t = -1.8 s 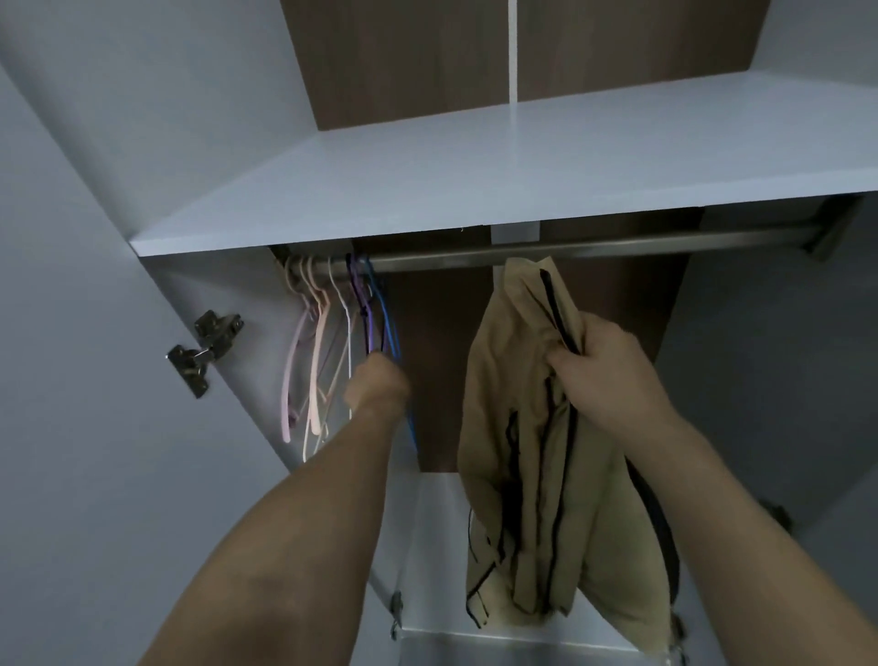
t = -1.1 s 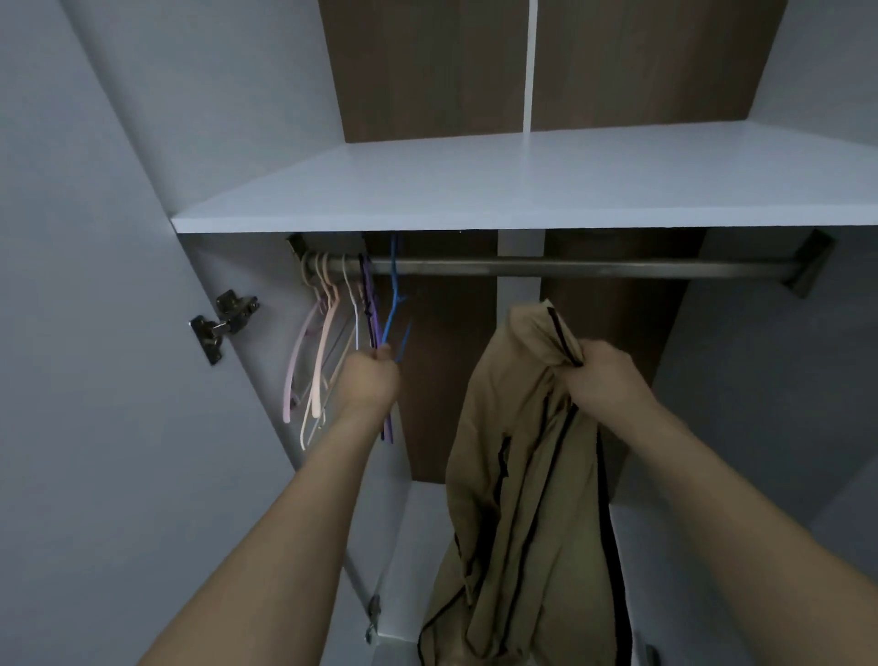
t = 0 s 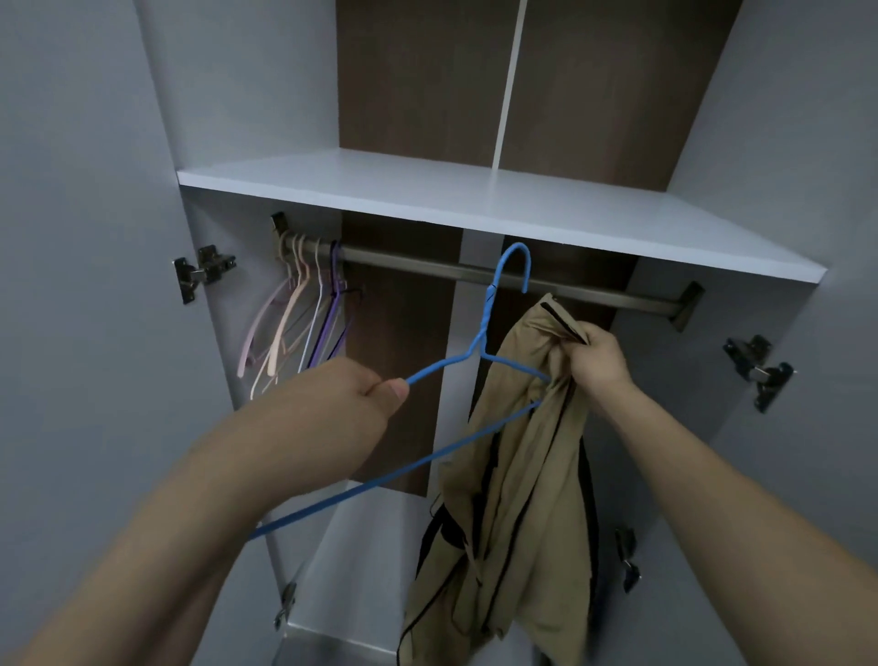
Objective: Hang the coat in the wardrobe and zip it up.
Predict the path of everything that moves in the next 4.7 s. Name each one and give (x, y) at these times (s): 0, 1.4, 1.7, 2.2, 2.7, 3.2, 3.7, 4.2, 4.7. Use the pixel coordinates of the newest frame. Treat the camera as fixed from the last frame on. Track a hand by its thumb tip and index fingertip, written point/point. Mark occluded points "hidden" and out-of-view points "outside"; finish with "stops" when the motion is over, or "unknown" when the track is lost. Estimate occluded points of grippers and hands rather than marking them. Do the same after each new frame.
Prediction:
tan and black coat: (519, 494) (518, 478) (503, 495) (446, 486) (456, 482) (419, 461) (353, 409) (368, 405) (367, 415)
blue hanger: (460, 391) (481, 313) (493, 342) (476, 382) (469, 328) (413, 317) (373, 276) (383, 290) (386, 309)
left hand: (403, 373)/(372, 430) (456, 514)/(447, 507) (352, 437)/(367, 439) (351, 322)/(355, 341) (455, 333)/(455, 336) (383, 346)/(413, 312) (351, 300)/(361, 291) (367, 314)/(371, 303) (379, 391)/(374, 360)
right hand: (562, 337)/(548, 332) (536, 286)/(531, 292) (551, 317)/(539, 319) (531, 369)/(531, 361) (507, 322)/(499, 325) (459, 336)/(452, 320) (416, 319)/(414, 323) (412, 334)/(411, 336) (399, 390)/(412, 376)

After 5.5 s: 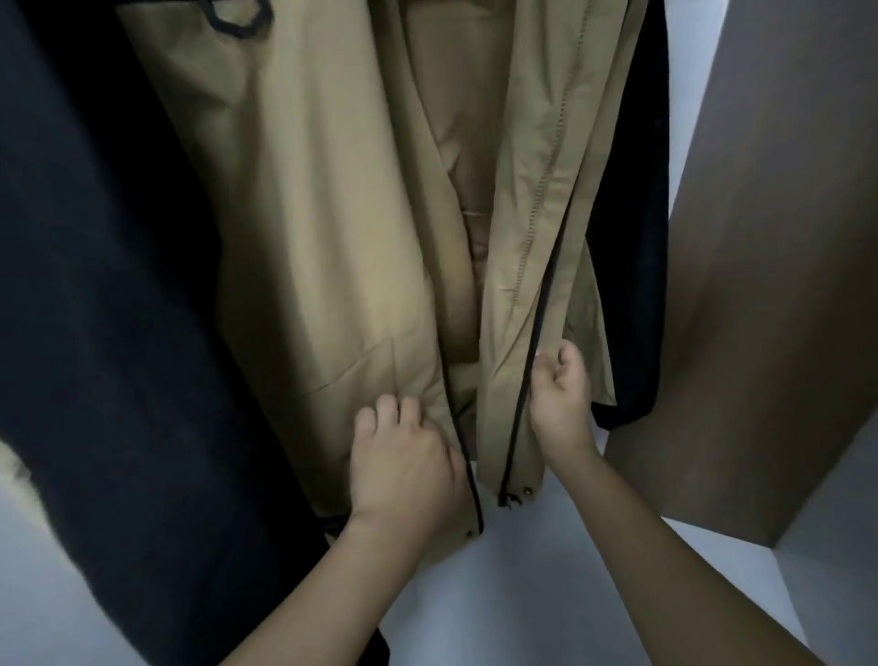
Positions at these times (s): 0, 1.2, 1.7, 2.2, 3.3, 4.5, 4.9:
tan and black coat: (370, 233) (379, 385) (384, 392) (377, 401) (374, 413) (384, 413) (387, 410)
left hand: (446, 446)/(419, 444) (466, 626)/(454, 632) (446, 552)/(448, 573) (446, 549)/(434, 588) (447, 545)/(437, 538) (456, 567)/(453, 548) (467, 567)/(458, 597)
right hand: (537, 347)/(527, 350) (498, 589)/(487, 562) (484, 609)/(482, 595) (479, 593)/(468, 578) (478, 586)/(468, 571) (485, 582)/(485, 584) (482, 559)/(479, 557)

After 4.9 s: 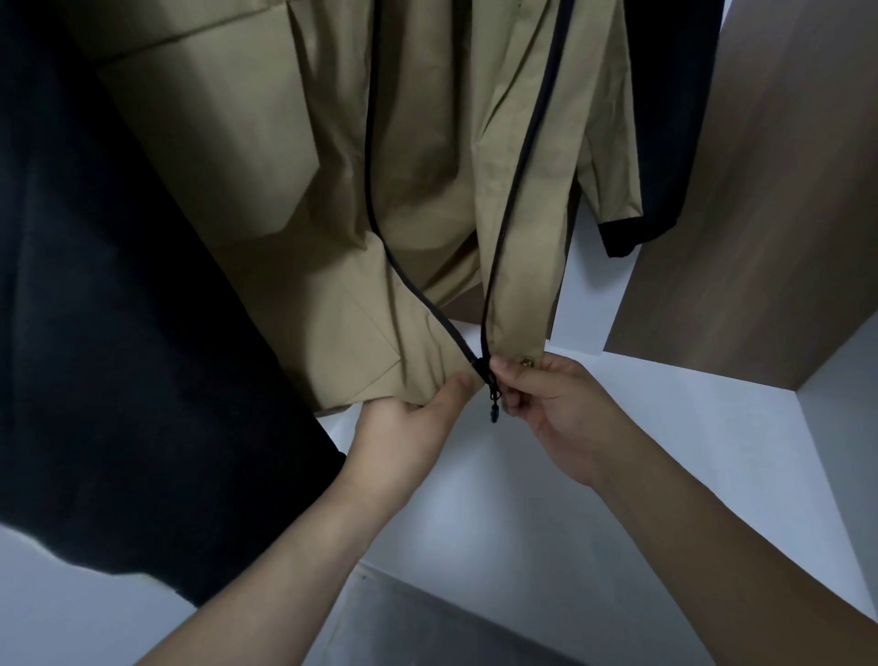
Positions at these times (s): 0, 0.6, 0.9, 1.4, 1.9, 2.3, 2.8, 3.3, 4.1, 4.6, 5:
tan and black coat: (357, 178) (361, 181) (359, 177) (363, 175) (353, 173) (356, 173) (360, 180) (352, 155) outside outside outside
left hand: (470, 374)/(459, 401) (476, 382)/(467, 374) (499, 446)/(470, 471) (455, 359)/(443, 384) (451, 349)/(455, 365) (446, 347)/(439, 365) (453, 331)/(444, 348) (470, 279)/(455, 296) (537, 124)/(545, 143) (552, 141)/(529, 152) outside
right hand: (487, 365)/(484, 369) (483, 370)/(489, 374) (506, 351)/(507, 365) (497, 361)/(486, 362) (466, 370)/(457, 354) (470, 373)/(477, 384) (485, 359)/(485, 355) (499, 361)/(504, 362) (544, 272)/(583, 241) (534, 244)/(548, 251) (525, 175)/(548, 189)

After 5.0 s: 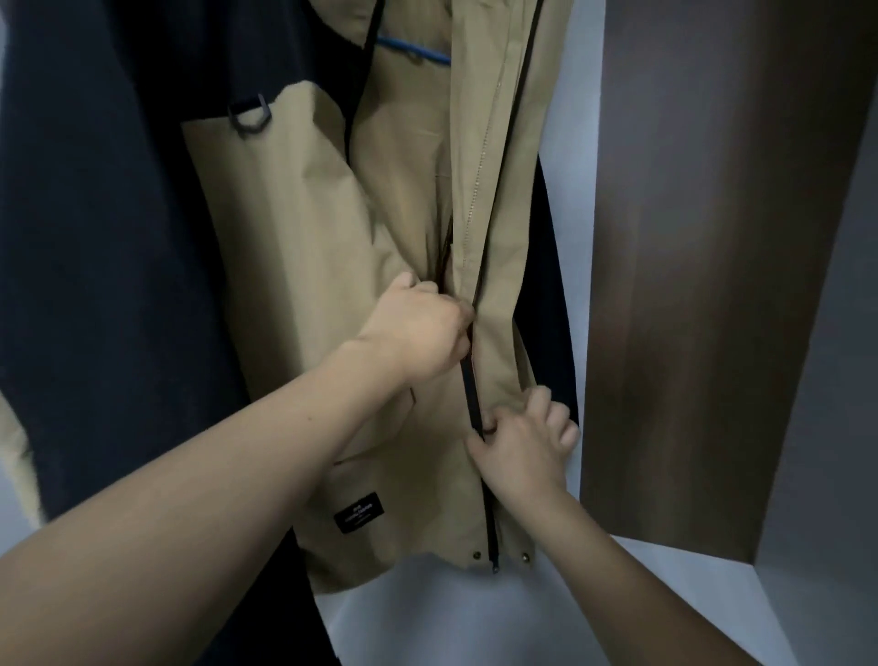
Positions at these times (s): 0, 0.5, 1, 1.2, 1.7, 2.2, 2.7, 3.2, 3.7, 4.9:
tan and black coat: (357, 288) (352, 274) (372, 268) (367, 273) (361, 276) (369, 255) (388, 193) (380, 136) (379, 151) (352, 136)
left hand: (465, 326)/(456, 328) (472, 241)/(458, 237) (440, 158)/(444, 158) (459, 254)/(430, 262) (445, 237)/(429, 249) (463, 123)/(457, 126) outside outside outside outside
right hand: (469, 426)/(485, 429) (462, 325)/(477, 328) (477, 295)/(486, 299) (463, 299)/(477, 309) (464, 311)/(469, 314) (438, 208)/(456, 223) (440, 131)/(463, 141) (411, 37)/(450, 37) (414, 76)/(453, 67) outside

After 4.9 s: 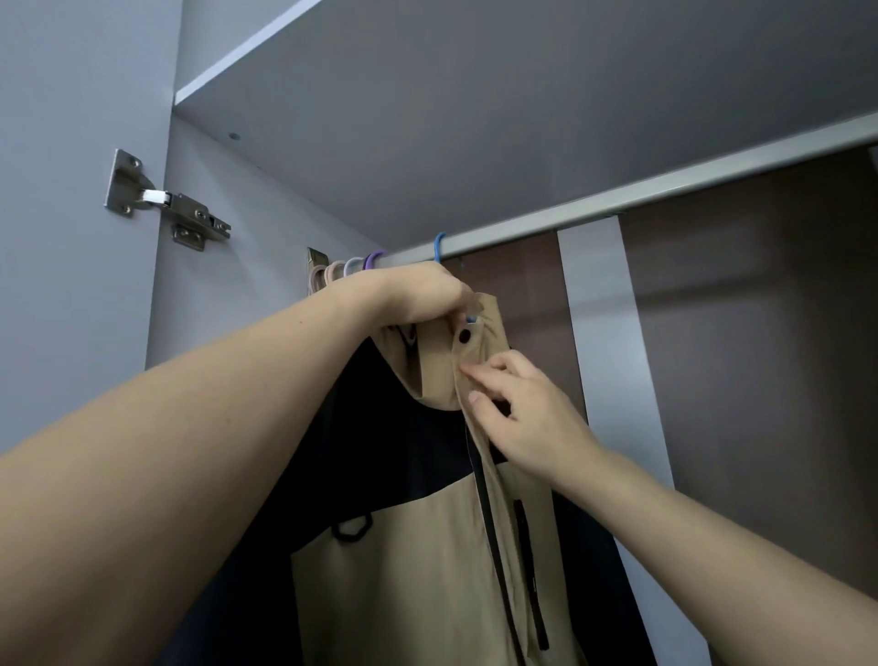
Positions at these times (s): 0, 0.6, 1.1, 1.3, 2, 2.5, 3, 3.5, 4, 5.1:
tan and black coat: (425, 515) (416, 520) (416, 536) (415, 550) outside outside outside outside outside (406, 505)
left hand: (461, 314)/(460, 331) (454, 330)/(441, 331) (467, 325)/(457, 340) (476, 380)/(480, 339) outside outside outside outside outside (550, 454)/(558, 477)
right hand: (471, 387)/(458, 358) (483, 413)/(476, 382) (481, 434)/(482, 396) (499, 491)/(495, 459) outside outside outside outside outside (683, 488)/(708, 492)

